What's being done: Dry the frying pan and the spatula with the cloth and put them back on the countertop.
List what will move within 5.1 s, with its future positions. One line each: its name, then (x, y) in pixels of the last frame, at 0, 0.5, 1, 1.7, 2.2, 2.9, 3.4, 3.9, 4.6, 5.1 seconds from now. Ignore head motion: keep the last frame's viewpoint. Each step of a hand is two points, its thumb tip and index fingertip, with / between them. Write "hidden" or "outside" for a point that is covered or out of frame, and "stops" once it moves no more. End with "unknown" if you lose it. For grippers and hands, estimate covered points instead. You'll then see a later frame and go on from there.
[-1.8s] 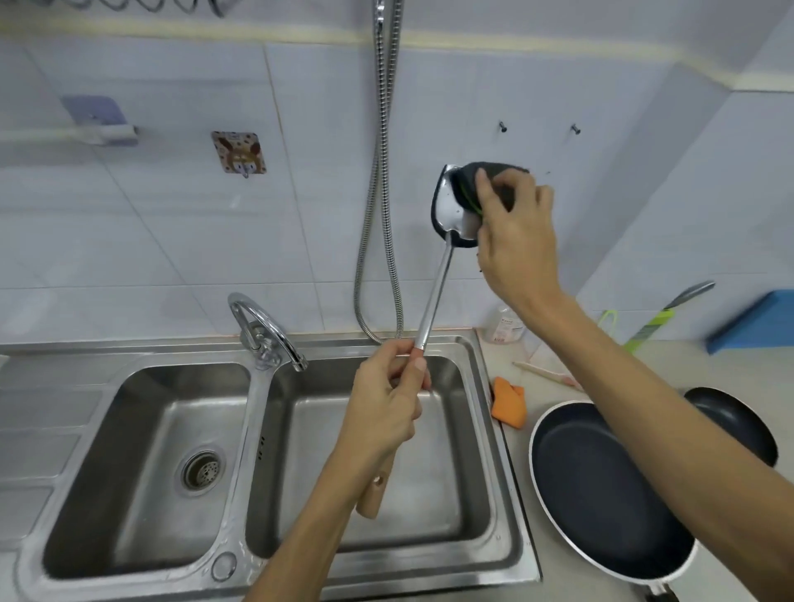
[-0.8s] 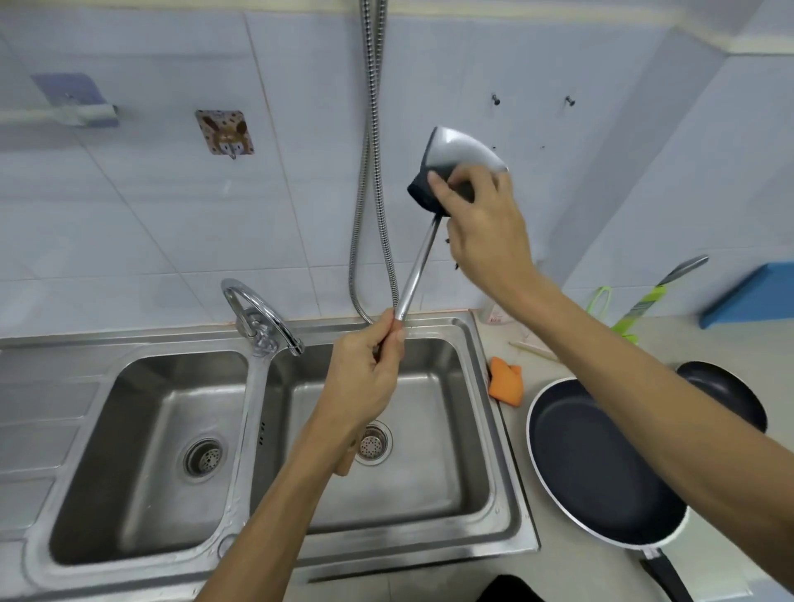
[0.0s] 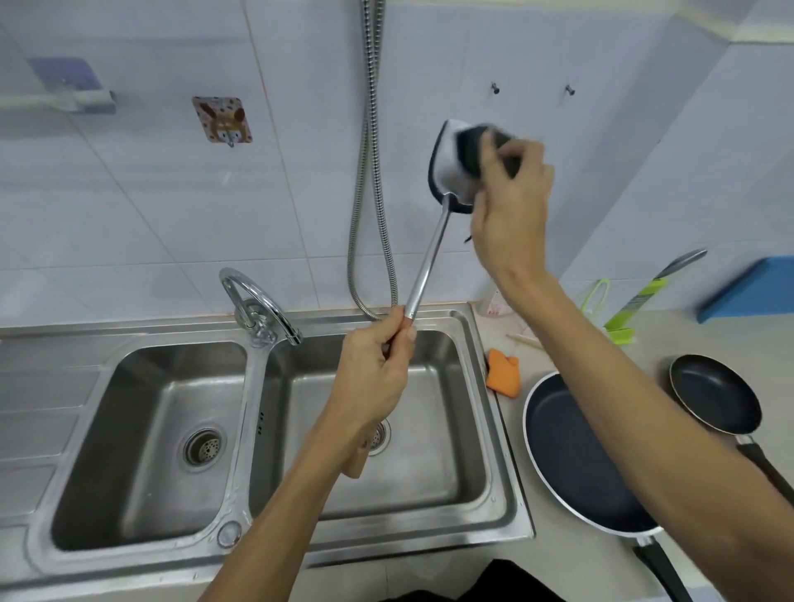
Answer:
metal spatula with wooden handle: (421, 282) (413, 280) (404, 286) (414, 286) (382, 299) (402, 307) (396, 293) (396, 313) (421, 327) (412, 337)
dark grey and green cloth: (484, 150) (474, 154) (436, 179) (453, 128) (444, 146) (432, 174) (384, 272) (413, 259) (445, 247) (472, 247)
left hand: (405, 326)/(415, 321) (400, 324)/(411, 332) (392, 324)/(402, 332) (401, 331)/(414, 332) (372, 335)/(375, 338) (382, 348)/(378, 340) (379, 328)/(376, 326) (383, 339)/(364, 339) (402, 350)/(385, 348) (383, 365)/(390, 376)
right hand: (498, 195)/(486, 137) (496, 185)/(479, 134) (466, 206)/(433, 184) (485, 160)/(467, 105) unknown

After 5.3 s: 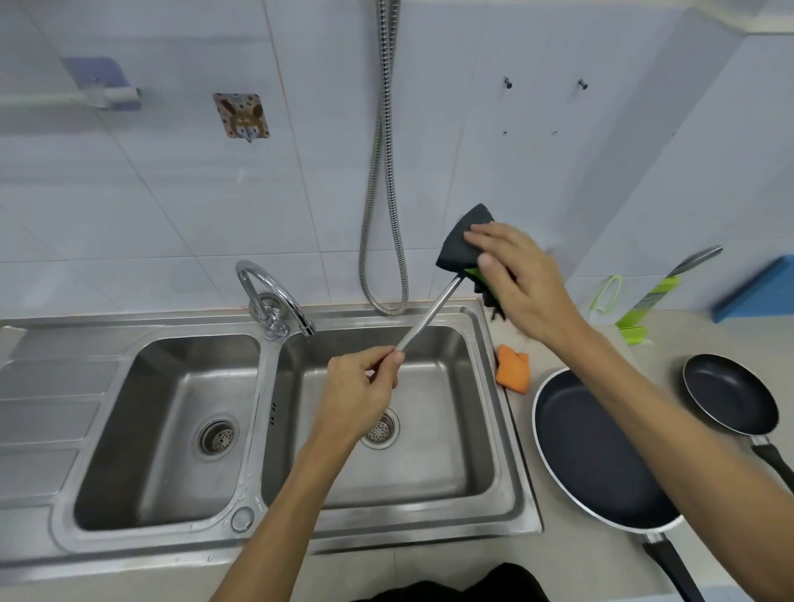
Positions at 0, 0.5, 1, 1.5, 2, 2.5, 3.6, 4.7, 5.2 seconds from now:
metal spatula with wooden handle: (422, 324) (420, 324) (395, 324) (418, 308) (399, 322) (377, 404) (470, 449) (686, 496) (713, 500)
dark grey and green cloth: (466, 246) (477, 223) (510, 192) (434, 200) (469, 165) (480, 368) (500, 549) stops
large black frying pan with white rim: (605, 449) (605, 449) (605, 449) (605, 449) (605, 449) (605, 449) (605, 449) (606, 440) (646, 441)
left hand: (396, 351)/(402, 363) (399, 348)/(398, 361) (383, 352)/(372, 352) (403, 330)/(413, 359) (380, 348)/(388, 383) (366, 428)/(380, 457) (467, 466)/(484, 484) (688, 573)/outside (721, 598)/outside
right hand: (485, 256)/(467, 236) (476, 203)/(477, 206) (509, 157)/(519, 169) (431, 187)/(446, 147) (461, 146)/(491, 134) (477, 350)/(490, 344) (482, 598)/(472, 594) (726, 559)/(738, 587) (762, 571)/(769, 598)

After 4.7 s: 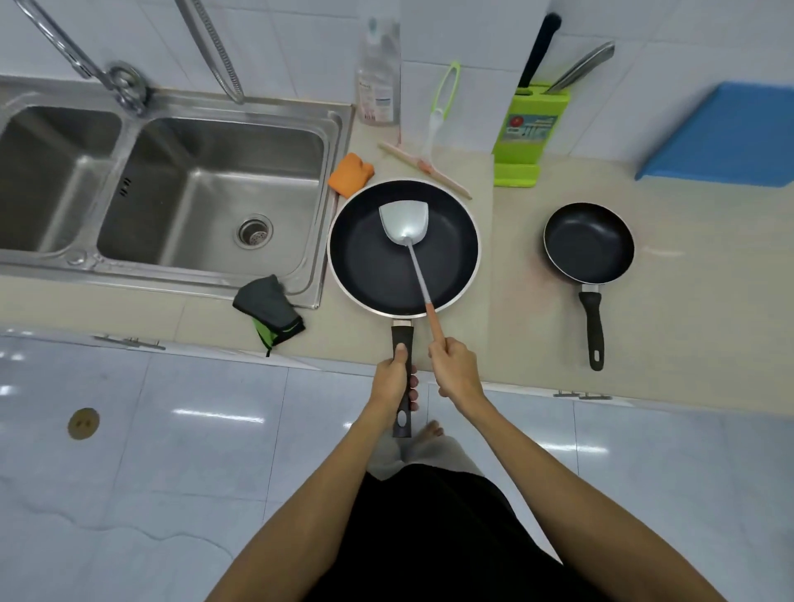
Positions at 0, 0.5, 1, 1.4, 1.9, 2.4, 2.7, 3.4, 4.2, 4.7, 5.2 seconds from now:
metal spatula with wooden handle: (423, 288) (429, 287) (636, 310) outside outside outside outside outside outside outside outside
large black frying pan with white rim: (404, 248) (423, 245) (635, 268) outside outside outside outside outside outside stops
left hand: (400, 346)/(418, 373) (394, 354)/(402, 387) (581, 382)/(573, 415) outside outside outside outside outside outside outside outside
right hand: (436, 341)/(431, 359) (442, 344)/(439, 364) (625, 380)/(603, 388) outside outside outside outside outside outside outside outside

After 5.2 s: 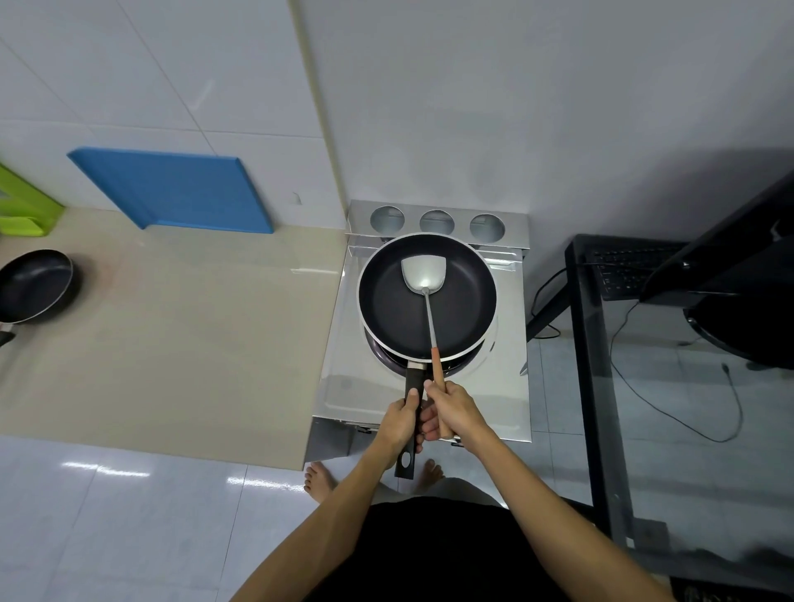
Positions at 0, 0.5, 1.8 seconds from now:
left hand: (414, 388)/(428, 420) (407, 396)/(416, 423) (416, 423)/(424, 453)
right hand: (427, 381)/(426, 396) (465, 383)/(455, 409) (442, 400)/(439, 408)

